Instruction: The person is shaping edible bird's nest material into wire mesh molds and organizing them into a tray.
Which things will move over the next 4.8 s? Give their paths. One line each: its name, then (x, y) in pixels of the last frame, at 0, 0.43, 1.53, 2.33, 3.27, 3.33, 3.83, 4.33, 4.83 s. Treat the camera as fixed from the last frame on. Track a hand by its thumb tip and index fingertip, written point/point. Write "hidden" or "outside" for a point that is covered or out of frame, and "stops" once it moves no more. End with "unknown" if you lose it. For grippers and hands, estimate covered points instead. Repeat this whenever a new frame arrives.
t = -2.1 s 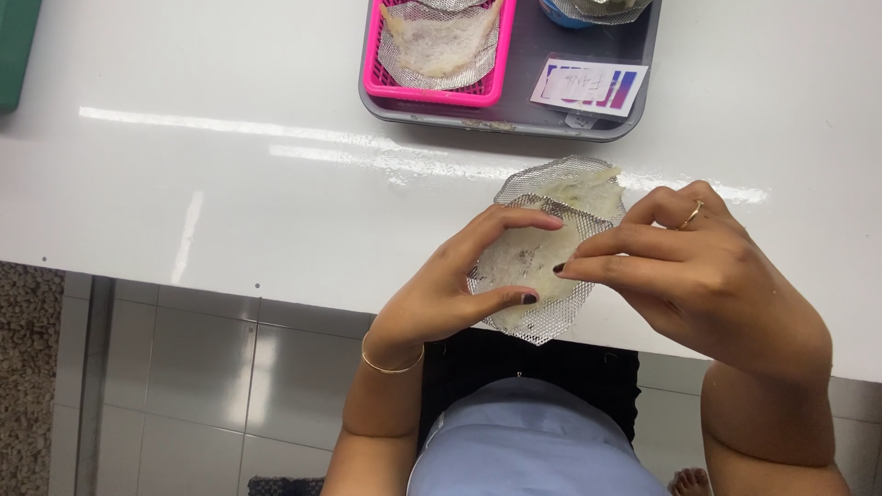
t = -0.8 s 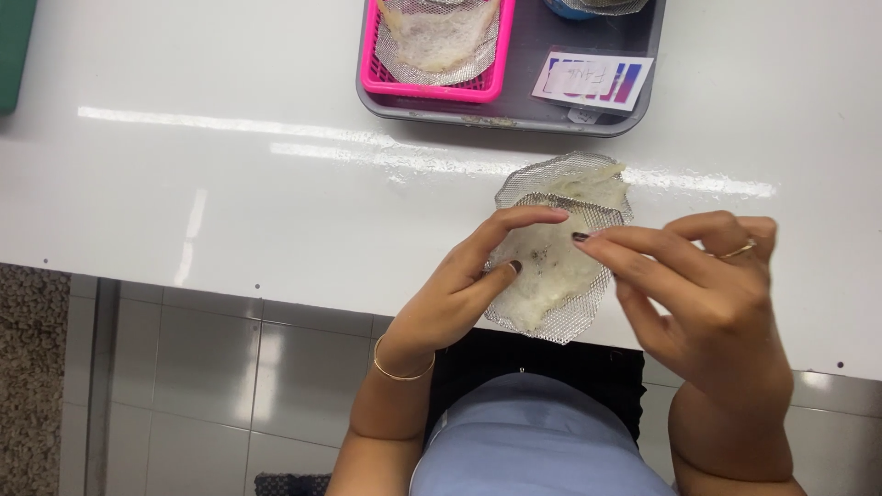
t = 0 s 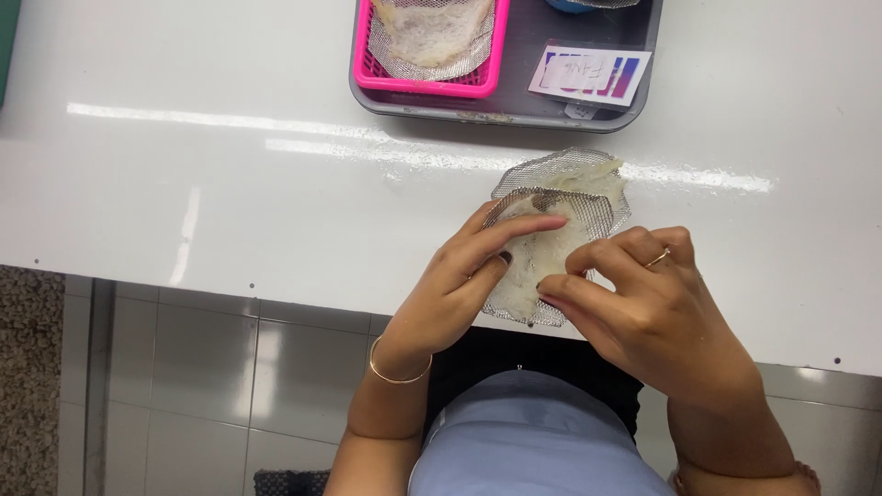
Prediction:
wire mesh mold with bird's nest: (544, 258) (544, 252) (552, 258) (565, 328) (586, 277) (594, 268) (581, 204) (591, 187) (591, 187)
left hand: (496, 262)/(560, 224) (513, 259)/(562, 215) (524, 263)/(567, 214) (510, 275)/(545, 247) (544, 290)/(560, 218) (563, 291)/(568, 211) (435, 245)/(441, 252) (402, 22)/(375, 45) outside
right hand: (545, 286)/(554, 287) (539, 279)/(543, 273) (585, 257)/(571, 250) (593, 258)/(591, 267) (621, 282)/(615, 278) (627, 277)/(624, 282) (617, 153)/(615, 167) (594, 195)/(600, 179) (600, 221)/(593, 221)

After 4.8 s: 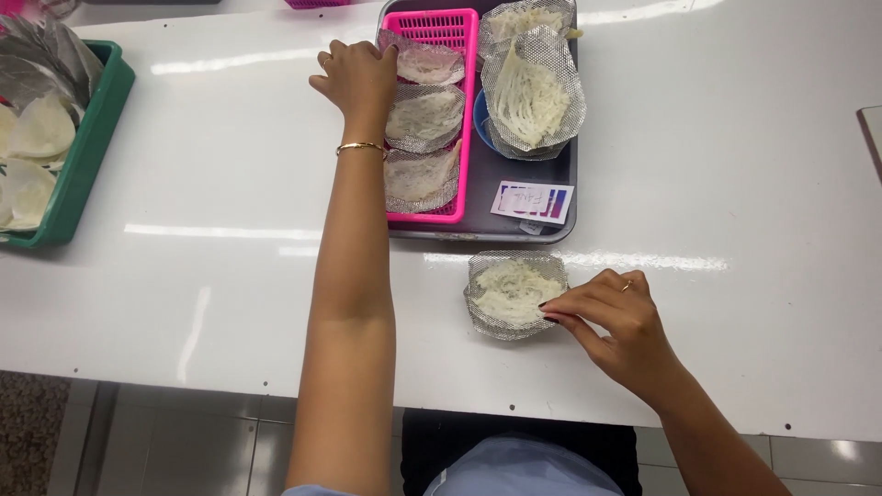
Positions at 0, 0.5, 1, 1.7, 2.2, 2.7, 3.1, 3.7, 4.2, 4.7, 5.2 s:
wire mesh mold with bird's nest: (423, 62) (420, 78) (517, 346) (519, 364) (521, 356) (521, 356) (519, 356) (515, 351) (513, 352) (509, 344) (504, 333)
left hand: (386, 49)/(383, 68) (348, 63)/(349, 81) (457, 362)/(458, 295) (509, 363)/(499, 311) (498, 358)/(485, 302) (497, 357)/(482, 301) (495, 358)/(490, 303) (493, 355)/(484, 297) (493, 360)/(488, 304) (511, 355)/(490, 300) (488, 343)/(476, 289)
right hand: (551, 313)/(544, 313) (570, 313)/(543, 309) (565, 329)/(552, 314) (521, 312)/(526, 318) (528, 301)/(530, 309) (523, 296)/(528, 308) (528, 292)/(530, 311) (544, 301)/(534, 304) (525, 320)/(540, 323) (537, 298)/(544, 316) (552, 337)/(517, 339)

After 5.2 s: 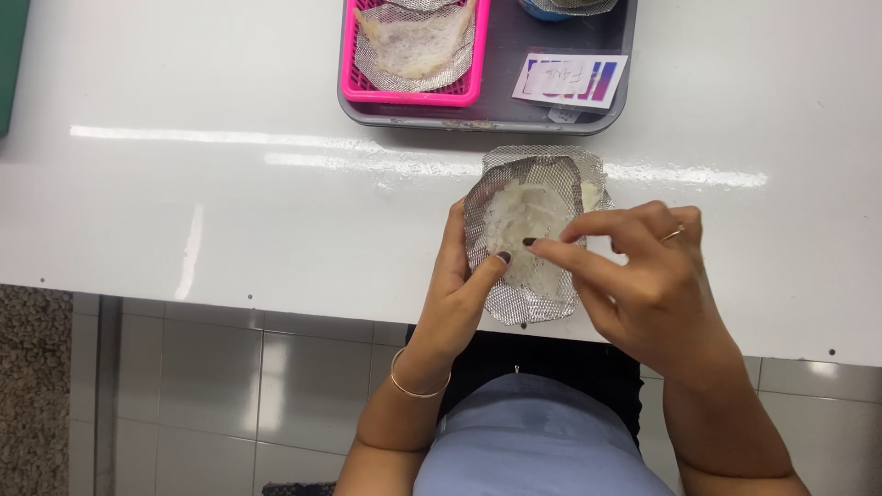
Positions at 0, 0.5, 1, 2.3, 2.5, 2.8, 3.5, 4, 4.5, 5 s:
wire mesh mold with bird's nest: (525, 240) (514, 233) (523, 249) (507, 239) (506, 240) (507, 242) (455, 232) (505, 235) (469, 247) (508, 246)
left hand: (502, 253)/(489, 190) (484, 260)/(529, 209) (533, 264)/(530, 230) (523, 246)/(531, 207) (520, 246)/(531, 209) (519, 249)/(530, 208) (452, 263)/(463, 194) (480, 276)/(518, 197) (431, 297)/(480, 208) (481, 286)/(521, 206)
right hand: (582, 247)/(539, 248) (594, 250)/(558, 255) (555, 207)/(573, 227) (553, 234)/(586, 220) (536, 244)/(576, 210) (536, 251)/(584, 209) (599, 232)/(625, 207) (553, 268)/(530, 262) (567, 293)/(574, 301) (539, 286)/(533, 271)

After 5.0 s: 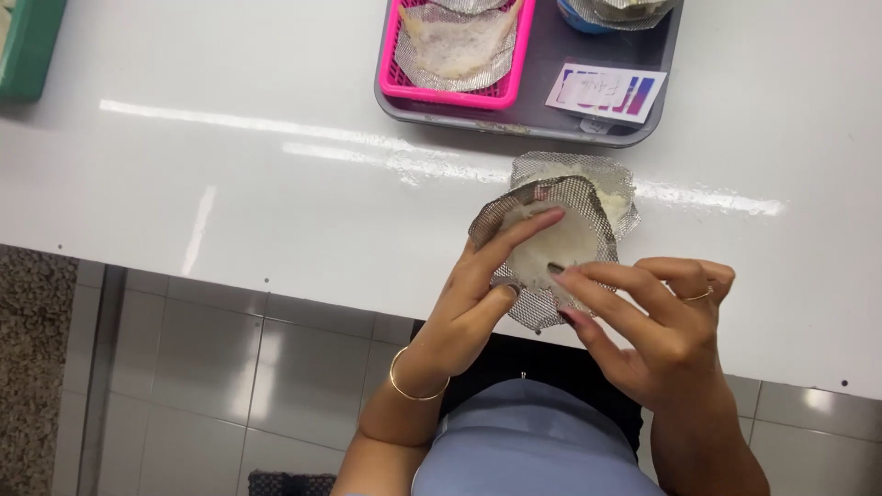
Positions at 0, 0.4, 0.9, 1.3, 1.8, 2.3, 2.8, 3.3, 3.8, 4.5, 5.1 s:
wire mesh mold with bird's nest: (544, 252) (547, 251) (546, 252) (545, 255) (541, 255) (463, 291) (572, 243) (584, 202) (589, 184) stops
wire mesh mold with bird's nest: (469, 6) (469, 6) (469, 6) (469, 6) (469, 6) (469, 6) (469, 6) (469, 6) (469, 6) (469, 6) (536, 20)
left hand: (509, 290)/(558, 215) (524, 278)/(567, 222) (528, 277)/(561, 226) (517, 274)/(539, 215) (514, 282)/(545, 221) (439, 313)/(476, 248) (552, 293)/(530, 210) (449, 310)/(451, 309) (559, 335)/(582, 331) (444, 333)/(458, 315) (334, 334)/(323, 322)
right hand: (566, 296)/(562, 280) (570, 286)/(553, 272) (581, 284)/(556, 261) (583, 277)/(559, 250) (591, 269)/(573, 234) (633, 299)/(628, 295) (614, 299)/(612, 314) (649, 205)/(642, 228) (699, 219)/(698, 226) outside unknown

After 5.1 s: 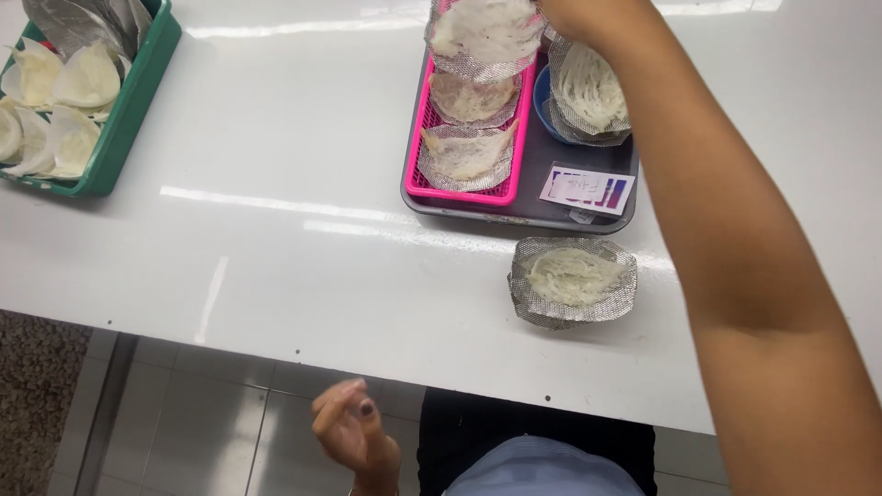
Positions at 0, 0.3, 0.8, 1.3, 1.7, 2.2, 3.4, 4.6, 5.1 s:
wire mesh mold with bird's nest: (524, 151) (564, 203) (569, 314) (584, 356) (574, 336) stops
left hand: (365, 405)/(354, 394) (514, 312)/(505, 268) (540, 334)/(505, 260) (543, 360)/(540, 302) (535, 350)/(577, 306) (542, 348)/(560, 298) (565, 341)/(580, 308) (579, 319)/(558, 300) (581, 318)/(564, 300)

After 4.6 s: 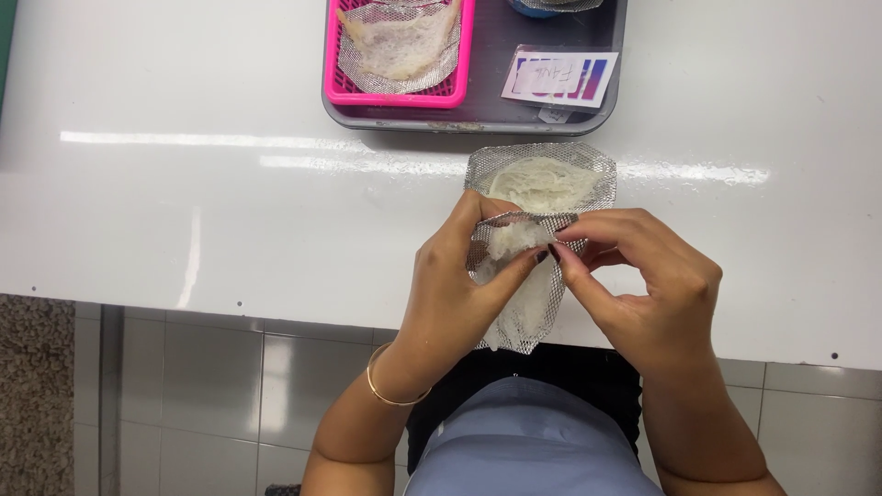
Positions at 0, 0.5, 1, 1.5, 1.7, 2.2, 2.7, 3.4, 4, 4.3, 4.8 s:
right hand: (564, 243)/(563, 234) (568, 239)/(565, 234) (573, 242)/(566, 233) (575, 246)/(571, 236) (573, 243)/(571, 234) (569, 241)/(571, 236) (574, 245)/(571, 238) (571, 243)/(570, 239) (567, 236)/(568, 234) (567, 243)/(570, 233) (564, 222)/(549, 226)

